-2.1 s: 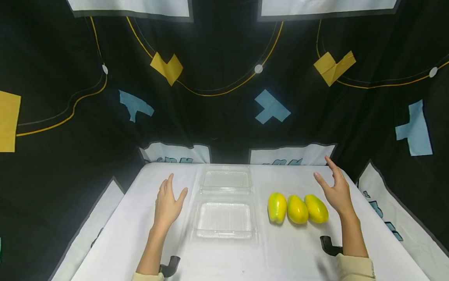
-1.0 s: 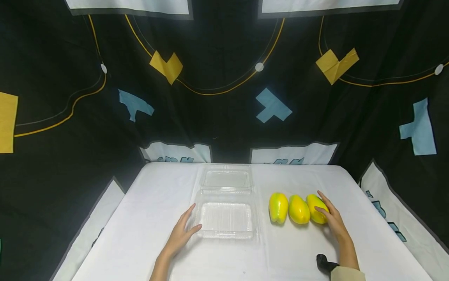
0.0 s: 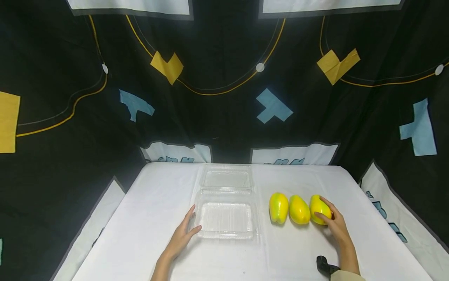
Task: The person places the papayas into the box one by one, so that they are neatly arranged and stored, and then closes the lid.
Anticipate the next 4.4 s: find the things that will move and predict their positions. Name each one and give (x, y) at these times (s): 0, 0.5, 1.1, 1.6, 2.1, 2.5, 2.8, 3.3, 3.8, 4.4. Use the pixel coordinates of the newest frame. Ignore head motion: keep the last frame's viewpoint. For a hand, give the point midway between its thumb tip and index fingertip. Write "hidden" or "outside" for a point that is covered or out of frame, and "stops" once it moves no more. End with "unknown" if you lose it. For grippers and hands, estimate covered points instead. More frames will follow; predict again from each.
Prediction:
yellow papaya: (321, 210) (323, 211) (323, 199) (301, 186) (264, 185) (236, 193) (220, 201) (213, 208) (210, 211) (208, 212)
right hand: (311, 203) (316, 203) (319, 195) (298, 186) (260, 185) (231, 193) (214, 198) (205, 203) (202, 206) (201, 207)

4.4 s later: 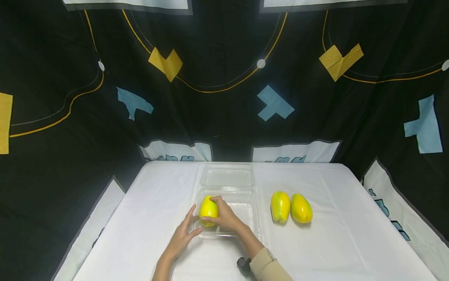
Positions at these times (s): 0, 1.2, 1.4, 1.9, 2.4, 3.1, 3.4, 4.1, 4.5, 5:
right hand: (201, 207) (215, 201) (224, 194) (264, 173) (295, 179) (297, 191) (296, 195) (295, 198) (296, 199) (300, 197)

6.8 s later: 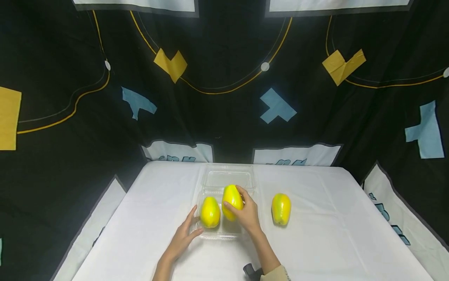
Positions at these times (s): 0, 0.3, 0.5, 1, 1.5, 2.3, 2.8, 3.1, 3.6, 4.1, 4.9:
yellow papaya: (232, 203) (230, 209) (229, 211) (230, 212) (229, 212) (232, 212) stops
right hand: (225, 193) (222, 198) (222, 201) (223, 201) (222, 200) (225, 198) (238, 190) (255, 184) (278, 186) (281, 195) (279, 200)

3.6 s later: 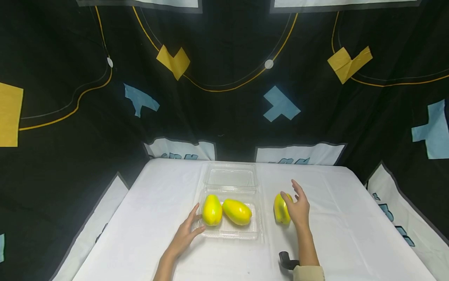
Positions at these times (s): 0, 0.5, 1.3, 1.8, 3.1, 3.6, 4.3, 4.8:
yellow papaya: (282, 209) (282, 209) (283, 208) hidden (278, 196) (262, 194) (253, 200) (251, 204)
right hand: (281, 185) (284, 195) (282, 199) unknown

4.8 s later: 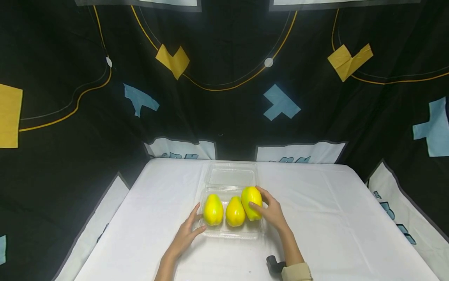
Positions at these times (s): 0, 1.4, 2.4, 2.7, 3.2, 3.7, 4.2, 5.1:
left hand: (198, 212) (198, 212) (194, 209) (186, 190) (190, 157) (199, 168) (203, 171) (201, 161)
right hand: (248, 194) (248, 197) (255, 189) (260, 175) (260, 158) (258, 170) (254, 174) (257, 160)

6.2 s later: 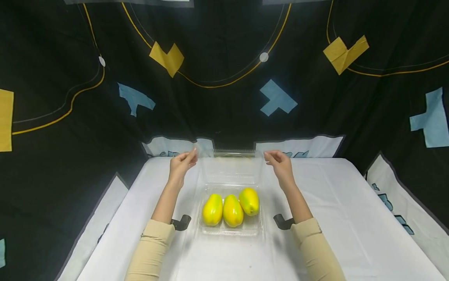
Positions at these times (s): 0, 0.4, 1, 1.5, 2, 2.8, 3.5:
clear plastic box with hinged lid: (231, 194) (232, 200) (231, 206) stops
left hand: (192, 152) (192, 172) (193, 200) (194, 210) (195, 213) stops
right hand: (259, 154) (261, 173) (260, 197) (260, 208) (259, 212) stops

